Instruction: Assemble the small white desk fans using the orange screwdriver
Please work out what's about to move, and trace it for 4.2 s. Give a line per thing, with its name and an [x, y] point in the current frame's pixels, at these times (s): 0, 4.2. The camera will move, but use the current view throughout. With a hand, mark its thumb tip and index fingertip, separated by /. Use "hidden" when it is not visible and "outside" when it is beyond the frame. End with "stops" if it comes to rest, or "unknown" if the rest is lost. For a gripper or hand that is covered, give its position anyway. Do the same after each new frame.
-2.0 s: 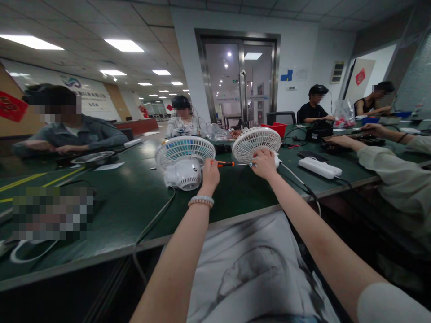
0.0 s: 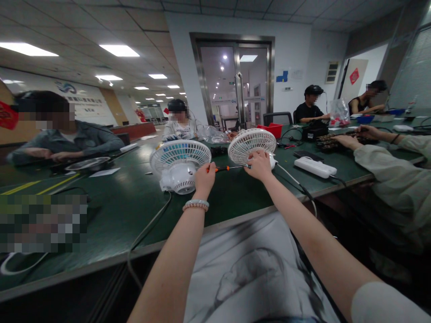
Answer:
orange screwdriver: [220, 169] [223, 179]
left hand: [214, 164]/[215, 170] [249, 175]/[250, 170]

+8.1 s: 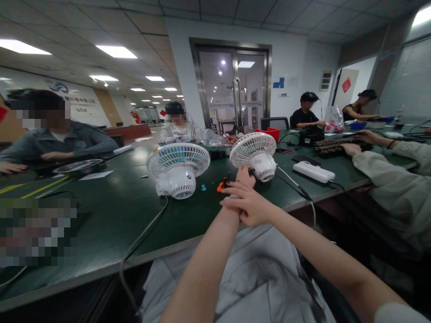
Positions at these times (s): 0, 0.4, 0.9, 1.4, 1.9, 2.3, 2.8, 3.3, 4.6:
left hand: [249, 178]/[251, 168] [251, 176]/[254, 169] [231, 185]/[235, 167] [191, 177]/[189, 167] [189, 180]/[161, 172] [189, 180]/[161, 172] [193, 181]/[166, 172] [190, 183]/[190, 179] [195, 186]/[196, 180]
right hand: [241, 212]/[222, 204] [236, 212]/[222, 203] [217, 203]/[202, 194] [198, 188]/[192, 178] [198, 191]/[199, 187] [204, 194]/[202, 190] [208, 195]/[205, 192] [212, 193]/[208, 192] [203, 184]/[198, 182]

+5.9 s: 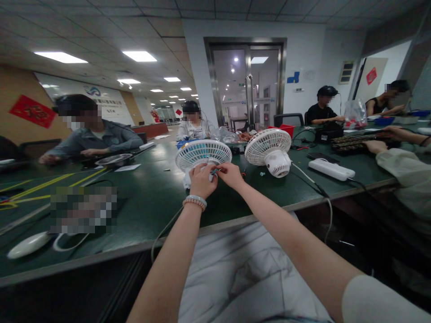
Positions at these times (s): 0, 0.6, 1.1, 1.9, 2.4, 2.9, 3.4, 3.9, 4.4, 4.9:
right hand: [217, 172]/[215, 168] [215, 170]/[216, 167] [233, 179]/[229, 178] [228, 166]/[225, 164] [220, 171]/[217, 166] [220, 171]/[219, 161] [220, 170]/[219, 161] [220, 171]/[219, 162] [222, 169]/[219, 163] [235, 183]/[239, 175]

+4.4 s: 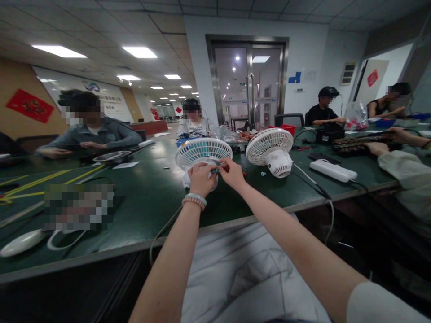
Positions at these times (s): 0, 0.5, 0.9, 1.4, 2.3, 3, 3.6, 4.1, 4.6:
right hand: [222, 168]/[219, 162] [235, 182]/[239, 175] [242, 165]/[242, 160] [250, 153]/[252, 155] [253, 154]/[253, 154] [250, 155]/[252, 155] [252, 156]/[251, 156] [253, 155]/[253, 159] [251, 156]/[251, 156]

